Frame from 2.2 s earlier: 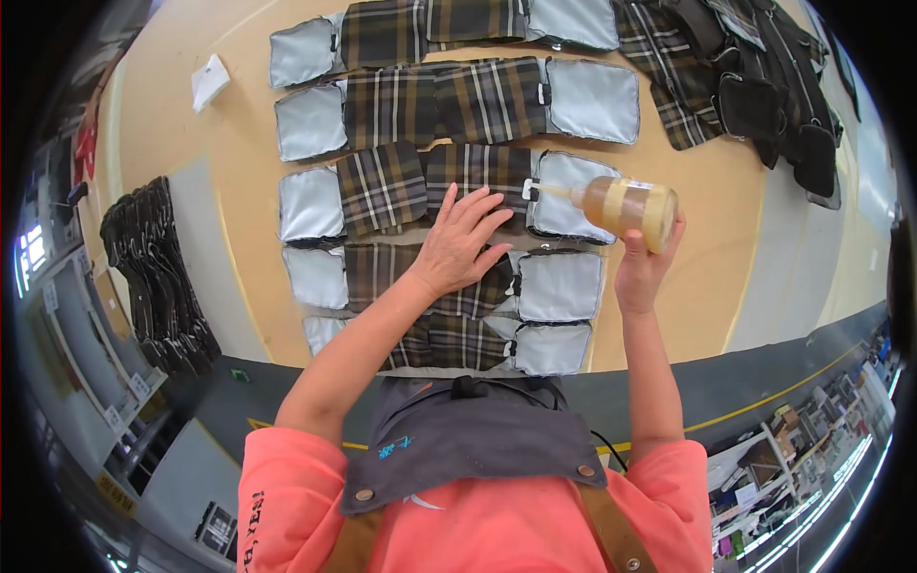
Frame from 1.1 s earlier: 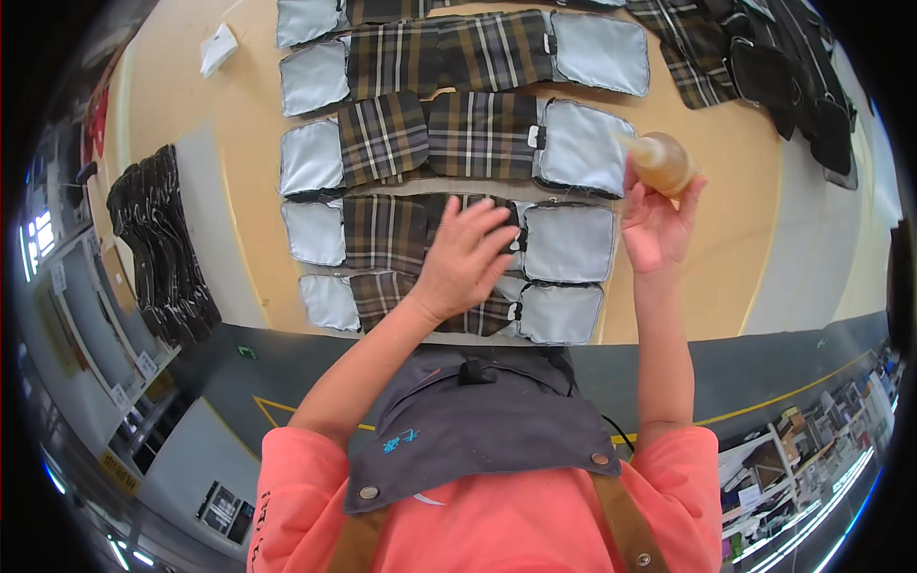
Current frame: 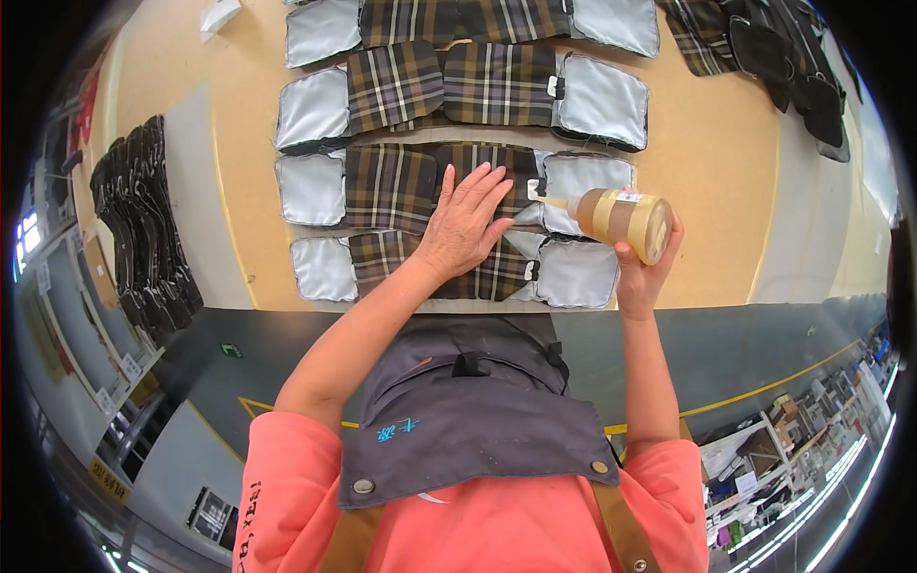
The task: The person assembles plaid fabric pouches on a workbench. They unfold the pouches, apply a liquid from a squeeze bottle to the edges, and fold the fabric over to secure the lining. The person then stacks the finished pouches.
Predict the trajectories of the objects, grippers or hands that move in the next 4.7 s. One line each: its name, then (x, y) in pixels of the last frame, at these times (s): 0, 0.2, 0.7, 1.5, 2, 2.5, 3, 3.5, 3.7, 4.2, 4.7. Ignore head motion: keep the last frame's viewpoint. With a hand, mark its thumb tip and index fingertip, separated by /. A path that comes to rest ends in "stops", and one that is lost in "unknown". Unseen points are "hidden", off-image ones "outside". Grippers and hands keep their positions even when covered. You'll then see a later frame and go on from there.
squeeze bottle of amber liquid: (619, 219) (616, 216) (622, 213) (605, 291) (608, 296) (660, 265) (450, 235) (421, 250) (404, 265) (420, 253) (478, 97)
left hand: (506, 223)/(509, 181) (505, 221)/(509, 181) (503, 213)/(507, 179) (496, 301)/(509, 278) (494, 303)/(504, 279) (430, 291)/(425, 264) (455, 300)/(423, 263) (461, 298)/(430, 266) (461, 299)/(429, 265) (462, 300)/(431, 263) (415, 198)/(362, 174)
right hand: (615, 242)/(661, 203) (610, 242)/(656, 198) (643, 228)/(649, 198) (604, 314)/(640, 278) (600, 318)/(644, 283) (698, 292)/(672, 245) (462, 260)/(485, 196) (418, 275)/(446, 210) (403, 295)/(428, 221) (418, 271)/(445, 214) (516, 84)/(488, 71)

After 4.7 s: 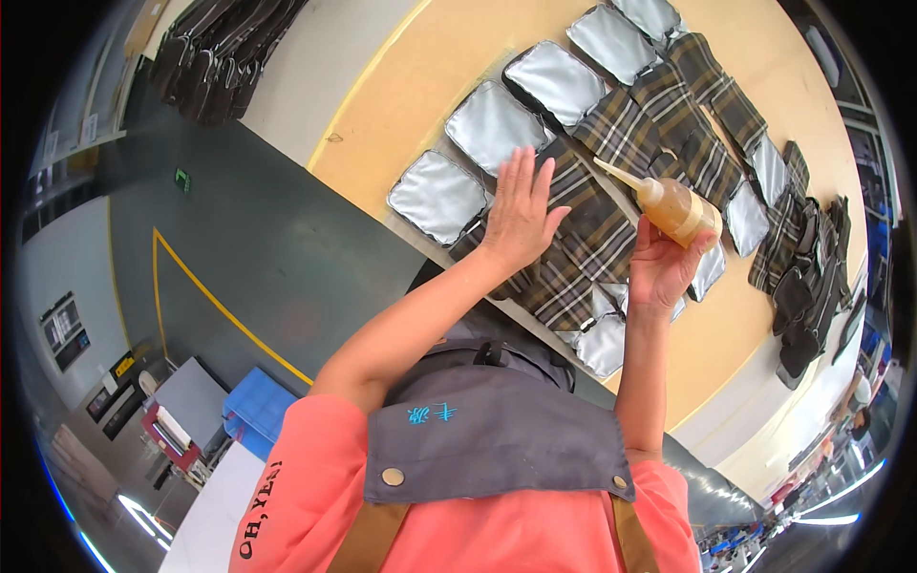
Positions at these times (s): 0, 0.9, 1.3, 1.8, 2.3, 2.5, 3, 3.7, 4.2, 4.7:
squeeze bottle of amber liquid: (678, 212) (611, 193) (611, 195) (727, 186) (678, 158) (668, 161) (672, 160) (763, 173) (718, 128) (709, 130)
left hand: (566, 215)/(553, 165) (573, 255)/(567, 206) (572, 258)/(568, 208) (627, 163)/(614, 112) (624, 202)/(623, 152) (624, 206)/(622, 159) (625, 213)/(624, 163) (680, 128)/(666, 81) (679, 172)/(671, 122) (677, 174)/(668, 127)
right hand: (712, 237)/(689, 202) (612, 211)/(644, 183) (617, 212)/(643, 188) (758, 217)/(731, 177) (691, 172)/(706, 163) (677, 173)/(696, 164) (682, 173)/(699, 164) (787, 202)/(762, 164) (728, 136)/(738, 137) (719, 141)/(727, 139)

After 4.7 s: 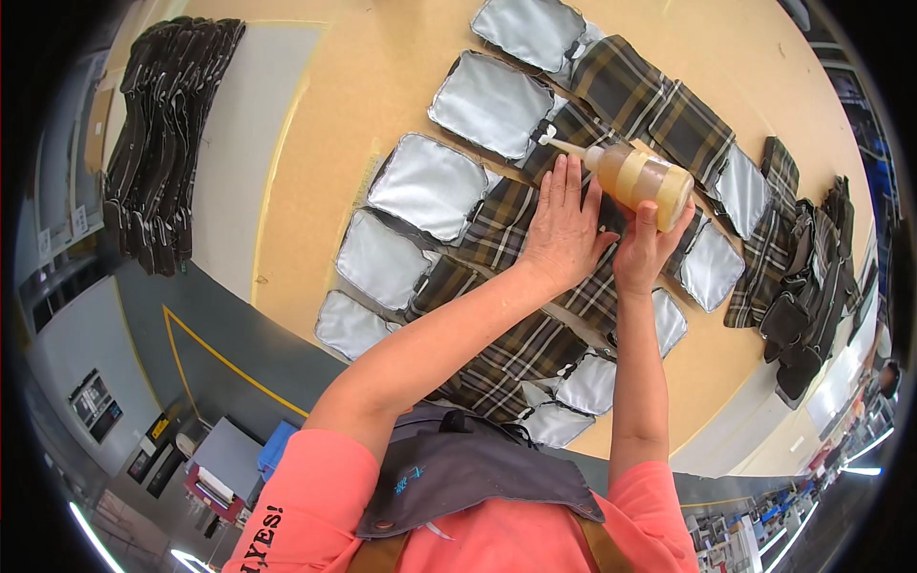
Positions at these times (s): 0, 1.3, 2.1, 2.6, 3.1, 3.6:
squeeze bottle of amber liquid: (642, 179) (653, 174) (794, 185) (699, 97) (675, 90) (678, 93)
left hand: (612, 236)/(592, 179) (608, 254)/(601, 194) (639, 135)/(609, 67) (644, 153)/(625, 93) stops
right hand: (652, 201)/(673, 178) (653, 197)/(678, 176) (809, 231)/(784, 170) (708, 113)/(716, 106) (680, 103)/(695, 95) (682, 105)/(699, 99)

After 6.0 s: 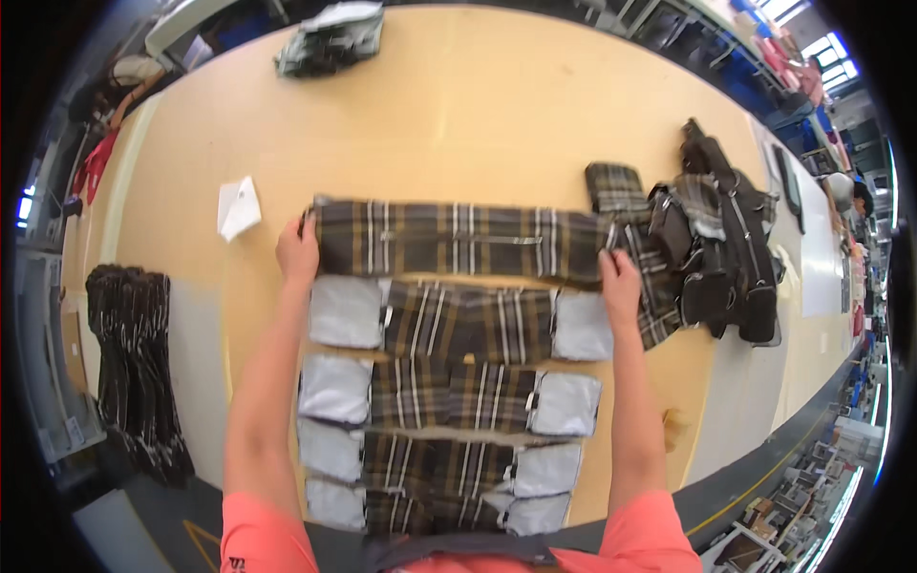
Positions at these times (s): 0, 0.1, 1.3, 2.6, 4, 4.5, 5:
left hand: (309, 214)/(306, 220) (309, 211)/(306, 216) (436, 318)/(440, 309) (302, 307)/(301, 299) (317, 352)/(315, 340) (380, 431)/(367, 407) (419, 457)/(425, 447)
right hand: (604, 254)/(609, 260) (607, 251)/(611, 258) (610, 319)/(607, 311) (620, 320)/(627, 318) (592, 368)/(599, 354) (525, 428)/(539, 413) (451, 450)/(454, 447)

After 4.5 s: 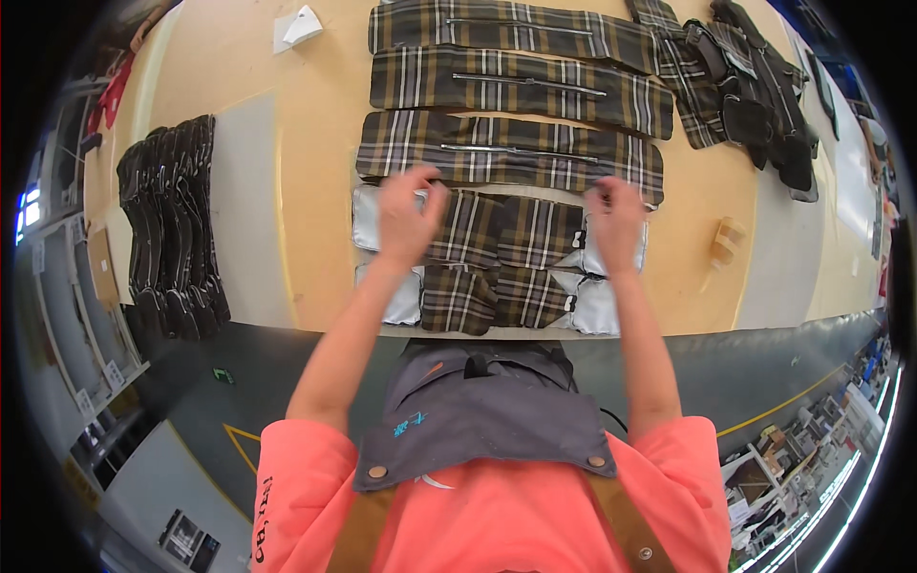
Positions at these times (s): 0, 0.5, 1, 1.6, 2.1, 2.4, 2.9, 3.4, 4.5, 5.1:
left hand: (443, 194)/(431, 168) (480, 238)/(487, 225) (343, 212)/(348, 200) (360, 206)/(347, 199) (484, 313)/(483, 293) (477, 294)/(477, 289) (370, 269)/(368, 263) (358, 264)/(339, 252) (449, 98)/(421, 65) (390, 31)/(351, 33)
right hand: (589, 197)/(602, 183) (513, 234)/(516, 229) (646, 244)/(636, 233) (634, 237)/(646, 237) (499, 299)/(506, 287) (516, 293)/(517, 288) (628, 285)/(626, 282) (634, 284)/(643, 278) (584, 100)/(609, 73) (643, 57)/(658, 63)

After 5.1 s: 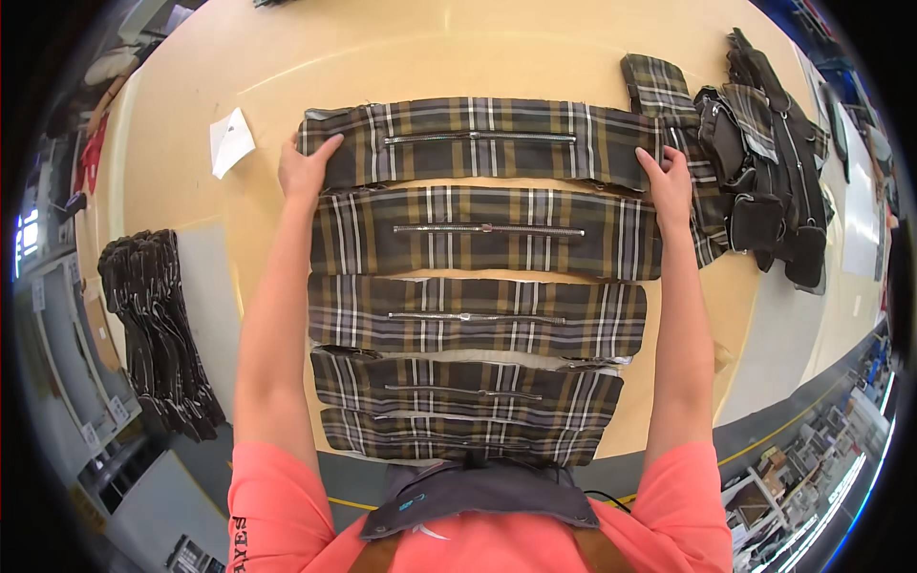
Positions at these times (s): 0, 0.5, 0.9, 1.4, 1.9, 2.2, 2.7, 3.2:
plaid zippered fabric pouch: (480, 140) (483, 216) (490, 208) (481, 282) (472, 366) (477, 349) (475, 410) (490, 431)
plaid zippered fabric pouch: (487, 231) (487, 231) (491, 259) (481, 331) (472, 407) (473, 395) (472, 438) (487, 464)
plaid zippered fabric pouch: (473, 317) (473, 317) (473, 317) (478, 343) (469, 414) (473, 403) (471, 446) (487, 474)
plaid zippered fabric pouch: (464, 390) (464, 390) (464, 390) (464, 390) (466, 419) (471, 408) (470, 450) (489, 477)
plaid zippered fabric pouch: (458, 435) (458, 435) (458, 435) (458, 435) (458, 435) (458, 435) (468, 449) (489, 476)
left hand: (334, 137)/(295, 135) (303, 194)/(300, 196) (313, 204)/(314, 204) (335, 275)/(324, 269) (335, 360)/(325, 349) (337, 353)/(329, 342) (352, 414)/(341, 397) (491, 523)/(476, 502)
right hand: (642, 149)/(661, 149) (671, 221)/(670, 218) (675, 222)/(673, 211) (638, 291)/(632, 282) (618, 379)/(624, 357) (613, 367)/(615, 344) (596, 428)/(606, 408) (605, 472)/(612, 443)

